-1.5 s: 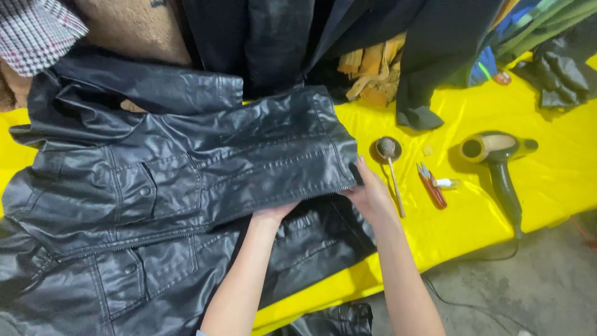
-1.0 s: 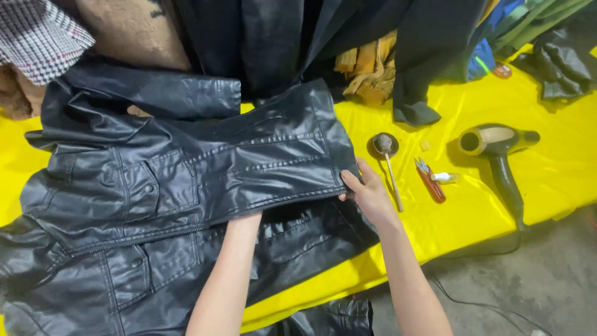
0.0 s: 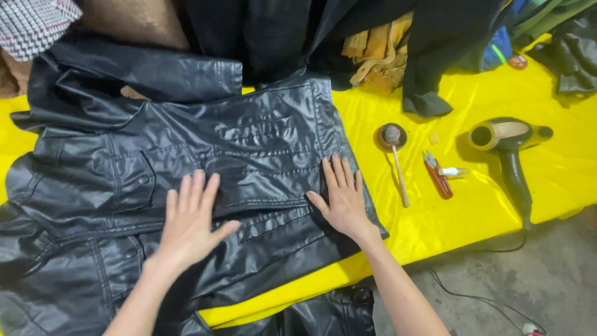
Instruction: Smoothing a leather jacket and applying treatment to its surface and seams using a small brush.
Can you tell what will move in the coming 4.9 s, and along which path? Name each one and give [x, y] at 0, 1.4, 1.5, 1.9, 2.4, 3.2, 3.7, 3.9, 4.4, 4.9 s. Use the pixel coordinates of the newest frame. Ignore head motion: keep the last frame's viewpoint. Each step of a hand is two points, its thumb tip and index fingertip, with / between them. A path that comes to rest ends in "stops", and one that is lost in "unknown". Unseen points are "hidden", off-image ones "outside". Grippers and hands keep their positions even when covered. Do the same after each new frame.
black leather jacket: [191, 201] [184, 201] [186, 203] [187, 185] [186, 205] [184, 193] [178, 188] [182, 192] [187, 191] [194, 191]
left hand: [236, 219]/[216, 175] [158, 136]/[124, 107] [171, 137]/[136, 108] [149, 102]/[137, 92] [140, 155]/[133, 146] unknown
right hand: [309, 191]/[323, 159] [313, 128]/[340, 106] [319, 121]/[344, 106] [321, 86]/[328, 78] [320, 139]/[325, 152] [285, 169]/[304, 138] [272, 185]/[268, 170] [266, 155]/[274, 156] [278, 204]/[273, 178] [279, 188]/[277, 181]

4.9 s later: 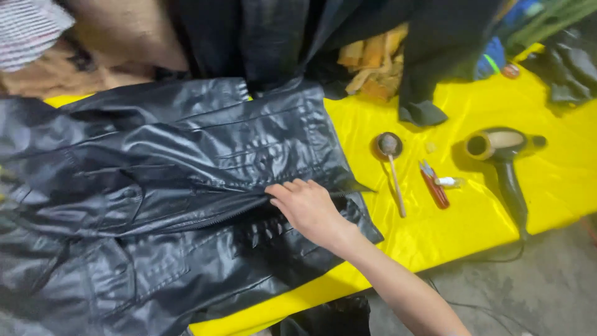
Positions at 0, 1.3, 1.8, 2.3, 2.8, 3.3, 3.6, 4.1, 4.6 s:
black leather jacket: [182, 210] [155, 259] [167, 229] [157, 223] [177, 223] [177, 219] [180, 222] [176, 225] [157, 243]
wooden-handled brush with small round dish: [389, 155] [389, 155] [389, 155] [389, 155] [389, 155] [387, 145] [409, 146] [414, 154] [414, 154]
right hand: [270, 202]/[269, 196] [323, 127]/[298, 108] [328, 163]/[320, 159] [332, 140]/[316, 136] [367, 178]/[367, 160] [369, 146]/[392, 131] [392, 147]/[411, 131] [321, 227]/[319, 181] [334, 139]/[325, 138]

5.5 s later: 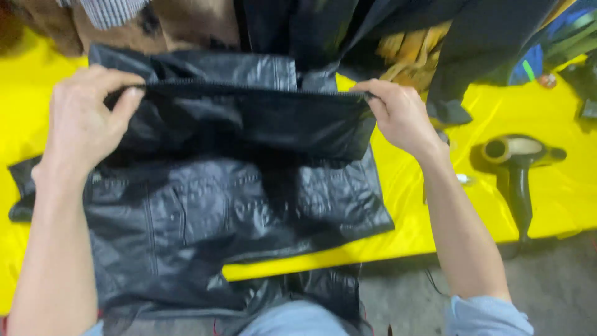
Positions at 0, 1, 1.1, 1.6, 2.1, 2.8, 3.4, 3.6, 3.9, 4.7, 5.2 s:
black leather jacket: [224, 182] [222, 182] [223, 184] [222, 190] [215, 191] [223, 189] [226, 186] [222, 182] [224, 186] [225, 187] [225, 191]
left hand: [140, 91]/[141, 83] [131, 183]/[138, 171] [110, 160]/[121, 145] [95, 162]/[113, 151] [36, 119]/[56, 104] [132, 201]/[124, 183] [130, 186]/[151, 147] [151, 188]/[150, 140] [197, 207]/[200, 194] [166, 196]/[151, 177] [157, 195]/[152, 174]
right hand: [369, 95]/[353, 90] [315, 205]/[315, 195] [317, 184]/[317, 180] [334, 146]/[329, 147] [359, 115]/[352, 107] [333, 198]/[336, 195] [326, 147]/[320, 138] [323, 141]/[322, 133] [321, 170]/[323, 172] [327, 162]/[331, 140] [352, 180]/[344, 144]

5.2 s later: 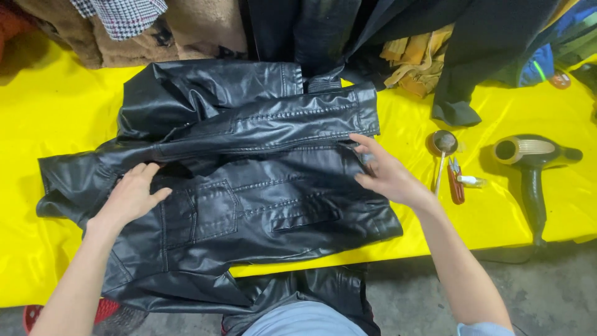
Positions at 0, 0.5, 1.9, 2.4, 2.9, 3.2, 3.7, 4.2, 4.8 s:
black leather jacket: [233, 187] [235, 190] [229, 186] [230, 177] [235, 178] [230, 179] [234, 178] [228, 166] [225, 168]
left hand: [170, 190]/[166, 171] [188, 229]/[179, 206] [101, 226]/[98, 211] [177, 173]/[176, 166] [176, 194]/[174, 175] [159, 184]/[148, 165] [148, 147]/[138, 146] [175, 80]/[152, 57] [216, 101]/[198, 79]
right hand: [356, 176]/[349, 140] [380, 170]/[391, 145] [395, 203]/[386, 192] [381, 183]/[362, 175] [363, 161]/[368, 137] [368, 155]/[371, 146] [374, 123]/[380, 125] [349, 80]/[365, 46] [317, 109]/[321, 83]

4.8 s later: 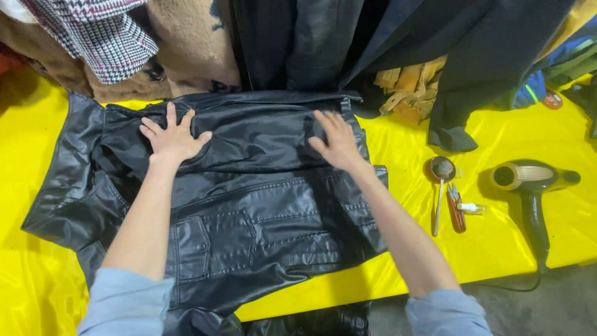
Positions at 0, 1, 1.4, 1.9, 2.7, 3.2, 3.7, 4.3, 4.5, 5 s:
black leather jacket: [219, 201] [222, 212] [218, 211] [221, 216] [218, 213] [220, 217] [220, 211] [220, 211] [220, 211] [222, 220]
left hand: [209, 134]/[190, 112] [177, 220]/[166, 206] [158, 229]/[140, 201] [127, 224]/[119, 216] [165, 278]/[143, 254] [174, 298]/[154, 259] [271, 218]/[263, 194] [231, 200]/[226, 189] [219, 201]/[216, 190] [179, 214]/[177, 199]
right hand: [312, 141]/[316, 115] [383, 184]/[388, 175] [383, 181]/[386, 171] [388, 183]/[392, 175] [383, 220]/[396, 218] [388, 246]/[395, 236] [343, 198]/[355, 176] [362, 187]/[376, 167] [366, 192]/[378, 175] [394, 244]/[385, 230]

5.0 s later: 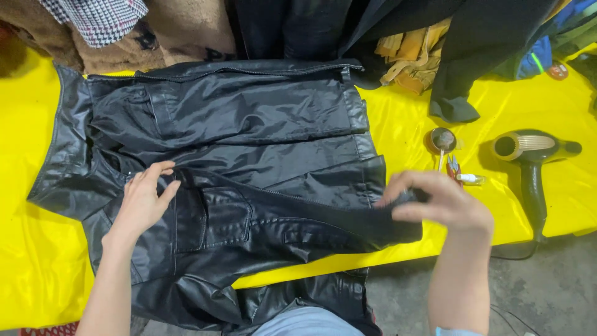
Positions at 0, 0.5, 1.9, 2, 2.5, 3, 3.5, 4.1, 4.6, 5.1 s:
black leather jacket: [219, 187] [212, 177] stops
small spray bottle with white cap: [470, 178] [470, 178] [487, 175] [491, 171] [340, 180] [343, 190] [375, 182] [343, 169] [322, 177] [340, 184]
left hand: [176, 183]/[174, 169] [255, 172]/[248, 152] [267, 153]/[262, 145] [271, 154]/[263, 136] [254, 192]/[246, 171] [256, 198]/[245, 174] stops
right hand: [391, 203]/[383, 191] [361, 142]/[363, 118] [476, 182]/[486, 175] [478, 179]/[488, 173] [344, 189]/[336, 168] [349, 188]/[338, 182] [371, 179]/[369, 166] [331, 171]/[335, 156] [308, 183]/[312, 167] [324, 187]/[331, 173]

